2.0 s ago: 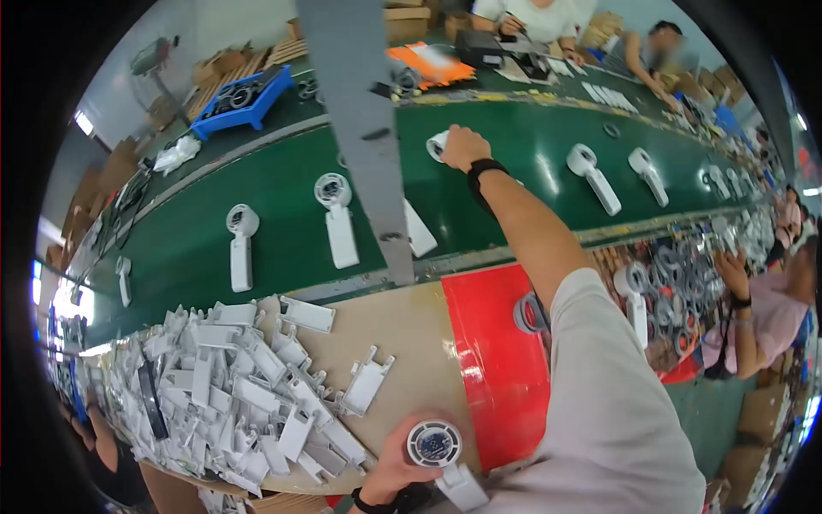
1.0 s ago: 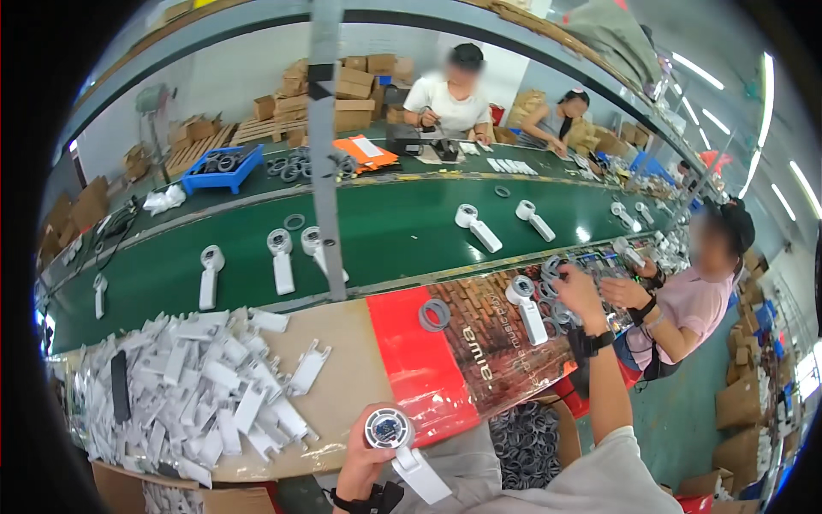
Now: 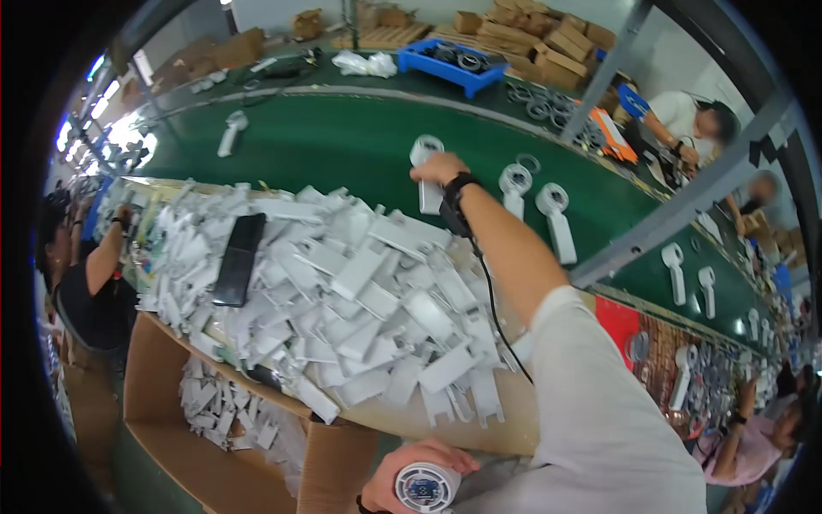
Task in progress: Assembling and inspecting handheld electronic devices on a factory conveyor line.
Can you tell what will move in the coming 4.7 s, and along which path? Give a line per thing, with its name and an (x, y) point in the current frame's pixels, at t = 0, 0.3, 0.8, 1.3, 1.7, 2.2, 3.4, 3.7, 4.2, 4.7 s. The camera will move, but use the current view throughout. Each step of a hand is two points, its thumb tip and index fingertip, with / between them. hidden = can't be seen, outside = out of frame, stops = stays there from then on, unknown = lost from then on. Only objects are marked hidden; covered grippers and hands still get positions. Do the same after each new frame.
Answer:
white handheld fan: (425, 495) (442, 500) (458, 495) (452, 492) (459, 485) (441, 479) (628, 460) (629, 438) stops
white handheld fan: (429, 171) (533, 195) (575, 345) stops
white handheld fan: (556, 218) (556, 218) (556, 218) (577, 270) (600, 355) hidden (635, 369) stops
white handheld fan: (514, 190) (514, 190) (514, 190) (514, 190) (514, 190) (491, 198) (590, 348) stops
gray plastic ring: hidden hidden hidden hidden hidden hidden (650, 433) (668, 443) stops
left hand: outside/(450, 466) outside/(468, 469) (446, 505)/(492, 467) (442, 502)/(490, 470) (449, 497)/(495, 472) (431, 493)/(466, 448) (624, 476)/(645, 432) (626, 460)/(635, 408) (631, 460)/(614, 398) (632, 465)/(621, 402)
right hand: (421, 183)/(434, 175) (520, 206)/(535, 205) (567, 332)/(585, 319) (575, 286)/(583, 276) (579, 308)/(599, 297) (518, 260)/(535, 246) (659, 450)/(649, 409) (677, 464)/(680, 406) (637, 474)/(680, 426) (637, 473)/(669, 444)

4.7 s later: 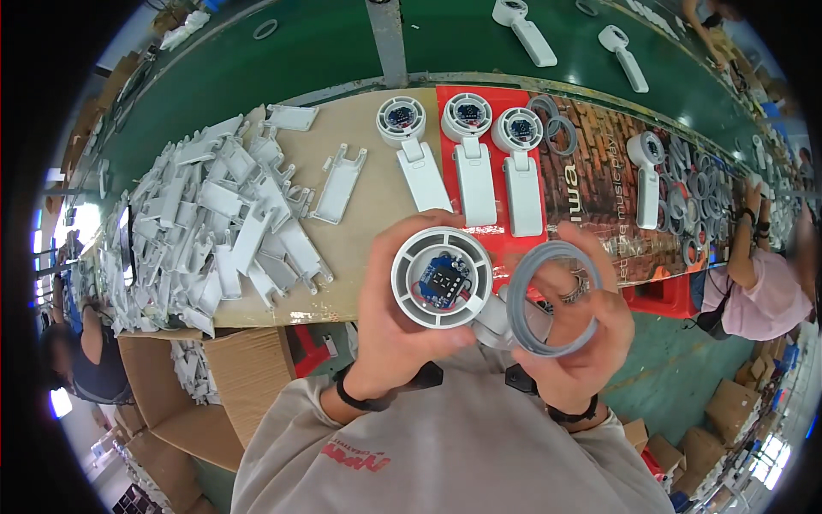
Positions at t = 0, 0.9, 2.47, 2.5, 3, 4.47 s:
white handheld fan: (453, 288) (454, 282) (439, 307) (432, 314) (456, 422) (485, 332)
gray plastic ring: (555, 299) (533, 307) (409, 215) (410, 221) (439, 315) hidden
left hand: (482, 344)/(435, 217) (481, 333)/(429, 214) (392, 228)/(432, 215) (381, 219)/(432, 216) (317, 361)/(437, 266) (445, 338)/(473, 260)
right hand: (508, 360)/(562, 302) (486, 360)/(569, 279) (488, 274)/(489, 211) (469, 285)/(478, 210) (414, 364)/(426, 278) (535, 374)/(517, 307)

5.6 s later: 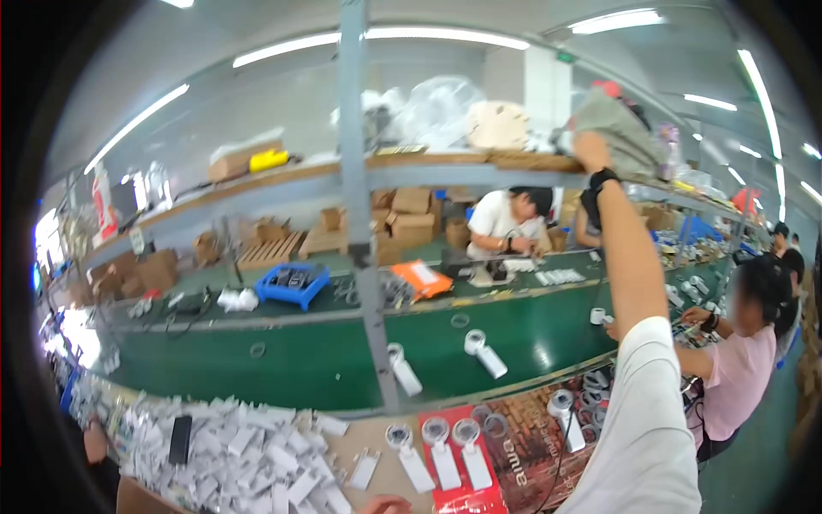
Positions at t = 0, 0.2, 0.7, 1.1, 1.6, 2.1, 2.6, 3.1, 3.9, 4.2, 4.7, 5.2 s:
white handheld fan: (403, 369) (403, 369) (411, 365) (437, 488) (466, 513) outside outside (425, 502) (427, 497) (427, 499) (429, 507) (437, 509)
gray plastic ring: (495, 425) (495, 425) (495, 425) (495, 425) (488, 467) (495, 481) (476, 480) (468, 489) (457, 501) (456, 503) (446, 510) (438, 505)
left hand: (395, 505)/(401, 501) (396, 505)/(404, 500) (412, 504)/(420, 497) (428, 478)/(397, 445) outside/(465, 473) outside/(434, 472) (414, 510)/(419, 467) (429, 507)/(407, 467) (440, 510)/(410, 468) (439, 511)/(406, 467) outside/(431, 486) outside/(441, 489)
right hand: (566, 136)/(569, 136) (582, 117)/(598, 111) (421, 374)/(427, 366) (488, 463)/(476, 435) (483, 489)/(478, 448) (504, 464)/(497, 462) (496, 486)/(477, 457) outside/(475, 469) outside/(462, 486) outside/(456, 489) outside/(423, 481) (434, 508)/(434, 477)

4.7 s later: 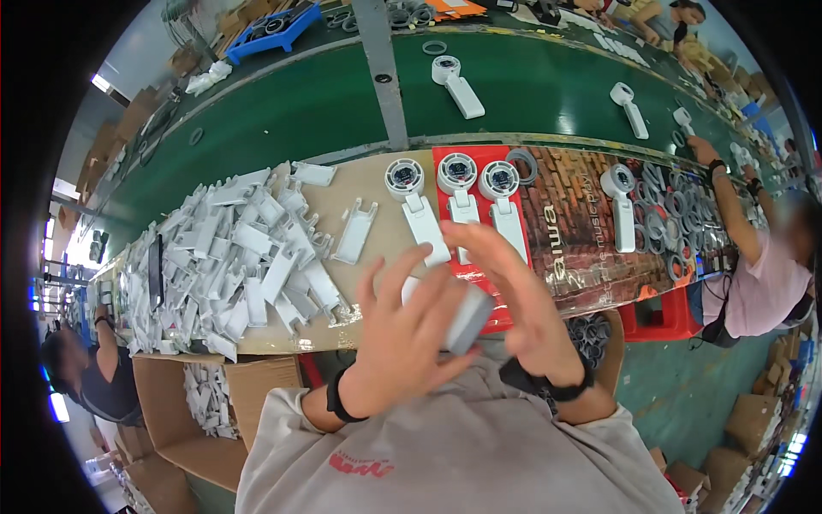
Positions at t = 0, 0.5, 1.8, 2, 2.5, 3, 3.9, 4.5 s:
white handheld fan: (443, 308) (451, 311) (431, 291) (431, 294) (462, 323) (453, 329) (471, 67) (471, 67)
white handheld fan: (456, 86) (456, 86) (456, 86) (456, 86) (456, 86) (456, 86) (400, 83) (460, 285)
gray plastic ring: (470, 321) (458, 311) (482, 312) (479, 311) (466, 325) (427, 270) hidden hidden
left hand: (462, 338)/(453, 280) (467, 343)/(466, 282) (446, 325)/(420, 243) (458, 330)/(417, 245) (475, 333)/(472, 274) (427, 278)/(424, 244) (390, 316)/(397, 303) (464, 294)/(442, 235)
right hand: (452, 333)/(441, 270) (454, 320)/(458, 260) (459, 356)/(493, 286) (457, 351)/(486, 286) (457, 291)/(444, 249) (457, 313)/(436, 319) (402, 95)/(409, 95) (533, 157)/(534, 141)

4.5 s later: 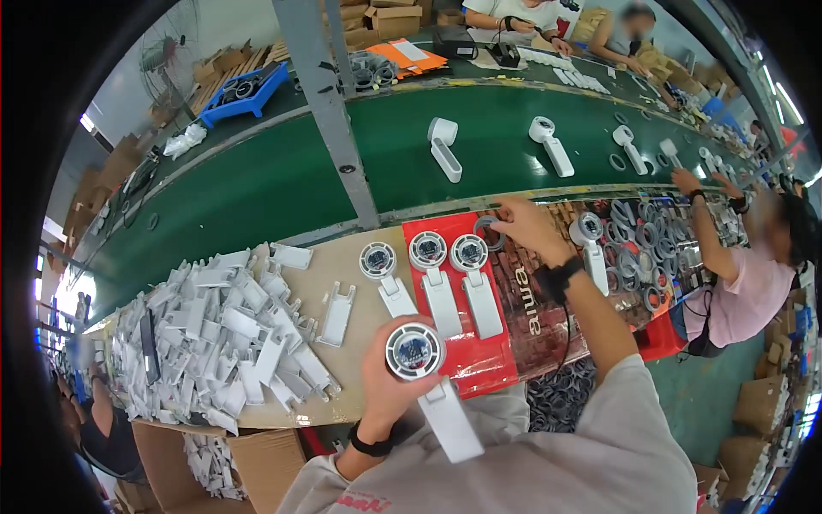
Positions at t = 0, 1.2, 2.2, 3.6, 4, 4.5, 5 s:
white handheld fan: (432, 384) (406, 388) (391, 387) (409, 402) (383, 411) (388, 434) (402, 501)
gray plastic ring: (489, 233) (452, 389) (441, 390) (387, 356) (395, 365) (376, 385) (424, 453)
left hand: (441, 372)/(415, 321) (436, 398)/(386, 330) (425, 395)/(377, 338) (349, 358)/(382, 336) (342, 352)/(384, 334) (327, 382)/(367, 354) (415, 462)/(418, 426)
right hand: (496, 222)/(496, 206) (449, 420)/(457, 362) (435, 417)/(459, 362) (419, 388)/(401, 386) (393, 406)/(382, 343) (395, 423)/(371, 375) (415, 492)/(403, 435)

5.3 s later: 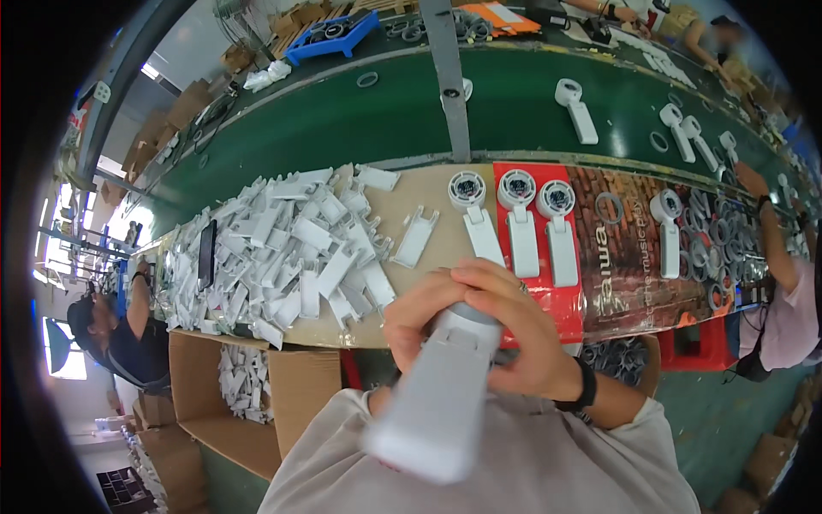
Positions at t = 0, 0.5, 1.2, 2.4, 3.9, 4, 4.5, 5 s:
white handheld fan: (443, 379) (538, 120) (464, 74) stops
white handheld fan: (577, 109) (577, 109) hidden (544, 110) (518, 311) (514, 305) (509, 296) (509, 298)
gray plastic ring: (473, 315) (529, 93) hidden hidden hidden hidden hidden hidden
gray plastic ring: (367, 80) (367, 80) (367, 80) hidden (573, 308) (566, 314) (548, 320) (541, 326)
left hand: (454, 335)/(470, 300) (369, 348)/(341, 300) (442, 346)/(441, 336) (478, 275)/(484, 259) (517, 319)/(484, 256) (518, 326)/(488, 256) (522, 333)/(479, 258) (523, 336)/(476, 257)
right hand: (479, 375)/(492, 297) (543, 145)/(546, 123) (316, 118)/(318, 121) (534, 85)/(541, 70) (553, 356)/(594, 268) (538, 353)/(583, 280) (522, 354)/(565, 287) (515, 360)/(557, 297)

